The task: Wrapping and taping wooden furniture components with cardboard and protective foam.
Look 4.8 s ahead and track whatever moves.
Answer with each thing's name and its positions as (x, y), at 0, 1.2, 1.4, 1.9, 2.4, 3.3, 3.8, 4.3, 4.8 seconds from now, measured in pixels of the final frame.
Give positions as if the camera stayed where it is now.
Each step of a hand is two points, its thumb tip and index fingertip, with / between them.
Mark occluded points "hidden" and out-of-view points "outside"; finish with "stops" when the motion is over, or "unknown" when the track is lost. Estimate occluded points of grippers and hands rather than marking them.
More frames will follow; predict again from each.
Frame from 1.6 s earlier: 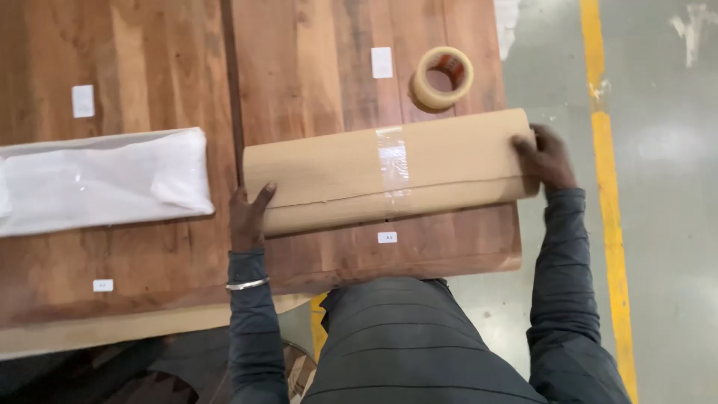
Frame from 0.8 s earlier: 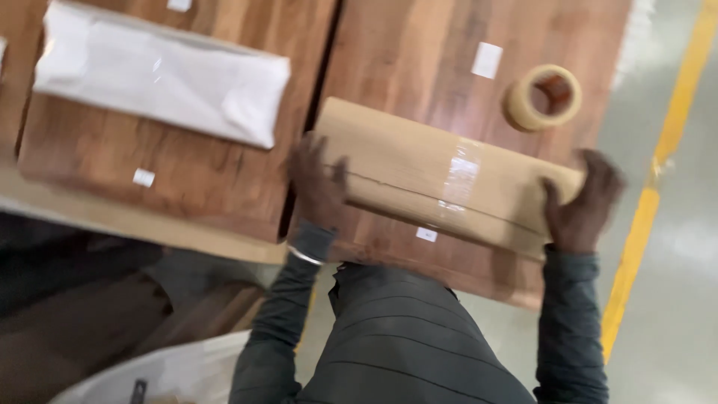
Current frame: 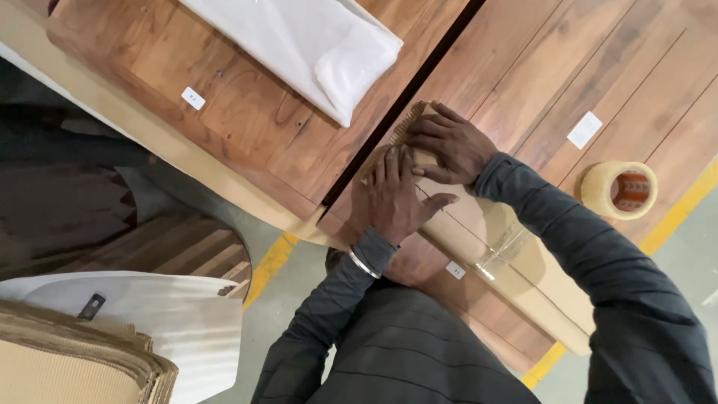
cardboard-wrapped package: (494, 236) (491, 234) (489, 236) (490, 239) (493, 235) (498, 233) (483, 231) (484, 227) (484, 222)
left hand: (456, 201)/(406, 147) (454, 185)/(418, 154) (451, 185)/(418, 152) (452, 182)/(418, 143) (436, 198)/(405, 168) (436, 204)/(401, 162) (450, 183)/(426, 137) (450, 177)/(420, 128) (450, 171)/(421, 125)
right hand: (419, 169)/(408, 142) (425, 135)/(434, 108) (424, 135)/(430, 120) (415, 137)/(422, 138) (419, 133)/(426, 137) (417, 132)/(420, 130) (418, 131)/(416, 101) (417, 135)/(409, 96) (416, 120)/(422, 102)

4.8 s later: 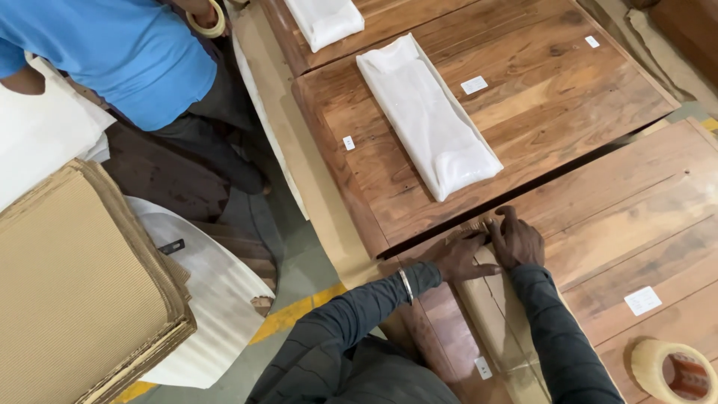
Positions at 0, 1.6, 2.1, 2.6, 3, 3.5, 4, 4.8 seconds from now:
cardboard-wrapped package: (510, 334) (685, 374) (690, 235) outside outside outside (691, 219) (704, 219)
left hand: (499, 273)/(488, 234) (530, 269)/(529, 238) (534, 286)/(533, 258) outside outside outside outside outside

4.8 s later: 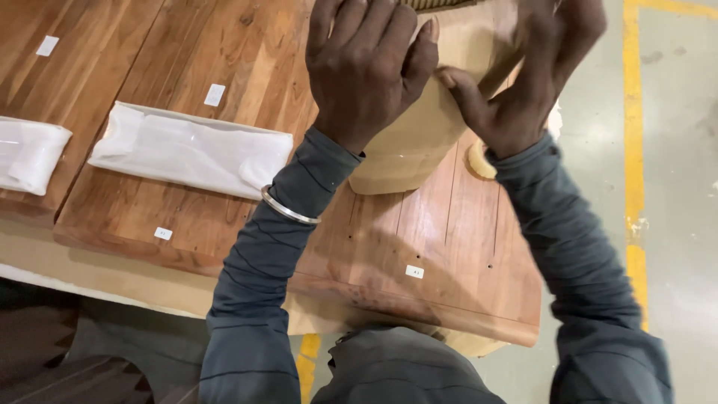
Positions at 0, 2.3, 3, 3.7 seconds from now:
cardboard-wrapped package: (421, 112) (412, 99) (422, 104) (433, 114)
left hand: (421, 20)/(406, 23) outside (438, 30)/(407, 4) (453, 60)/(459, 9)
right hand: (442, 74)/(514, 4) outside (481, 24)/outside (462, 83)/(492, 15)

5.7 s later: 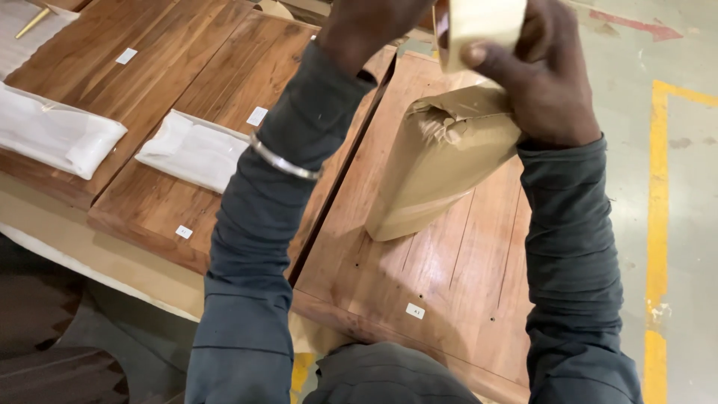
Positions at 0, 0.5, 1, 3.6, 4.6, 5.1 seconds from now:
cardboard-wrapped package: (438, 163) (438, 163) (414, 164) (491, 157) (504, 145) (498, 149)
roll of clear packing tape: (480, 28) (514, 53) (472, 46) (449, 237) (452, 257) (446, 251)
right hand: (475, 48)/outside (601, 71)/(502, 55) (541, 25)/(492, 37) (436, 211)/(433, 213) (442, 224)/(443, 202) (446, 228)/(444, 232)

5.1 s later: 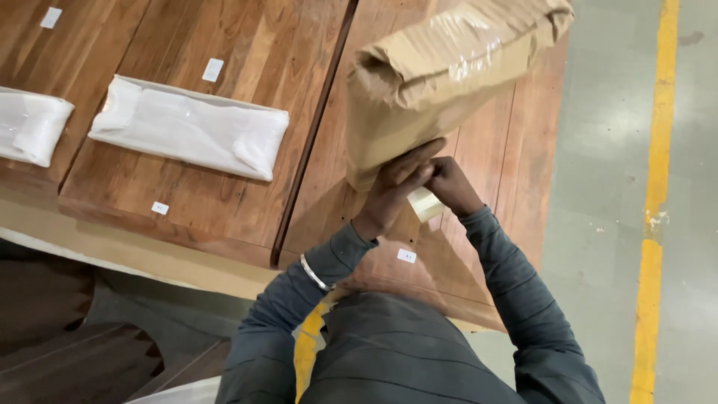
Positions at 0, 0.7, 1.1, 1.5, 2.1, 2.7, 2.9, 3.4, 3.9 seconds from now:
cardboard-wrapped package: (432, 101) (477, 204) (456, 216) (415, 161) (350, 167) (336, 169) (336, 163) stops
left hand: (432, 176)/(442, 143) (373, 146)/(373, 149) (388, 112)/(370, 108) (402, 66)/outside (368, 175)/(347, 83) (358, 176)/(335, 86) (362, 173)/(339, 83) (359, 165)/(339, 80) (359, 166)/(336, 82)
right hand: (420, 175)/(419, 179) (419, 174)/(415, 167) (413, 160)/(408, 144) (410, 146)/(403, 118) (350, 123)/(335, 75) (374, 131)/(363, 85) (402, 113)/(386, 74) (381, 130)/(367, 96) (380, 100)/(363, 64)

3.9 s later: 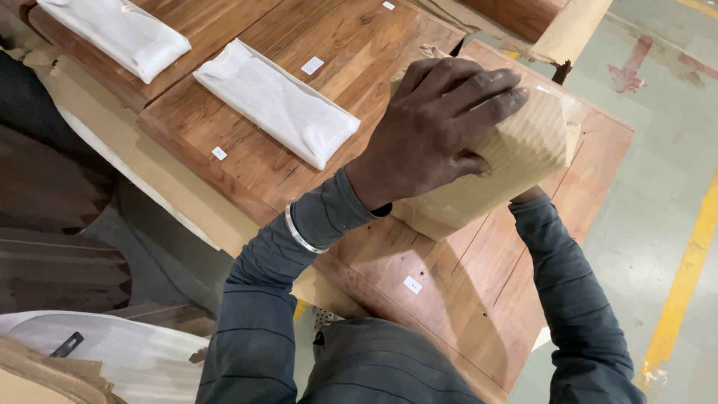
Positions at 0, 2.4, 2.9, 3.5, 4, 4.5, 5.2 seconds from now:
cardboard-wrapped package: (477, 166) hidden hidden (443, 209) (430, 220) (415, 188) (421, 187)
roll of clear packing tape: hidden (500, 202) (477, 151) (377, 303) (387, 316) (378, 310) (380, 339)
right hand: (492, 139)/(487, 105) (503, 212)/(517, 209) (489, 144)/(493, 135) (375, 304)/(376, 303) (388, 307)/(389, 311) (389, 292)/(395, 290) (400, 307)/(393, 307)

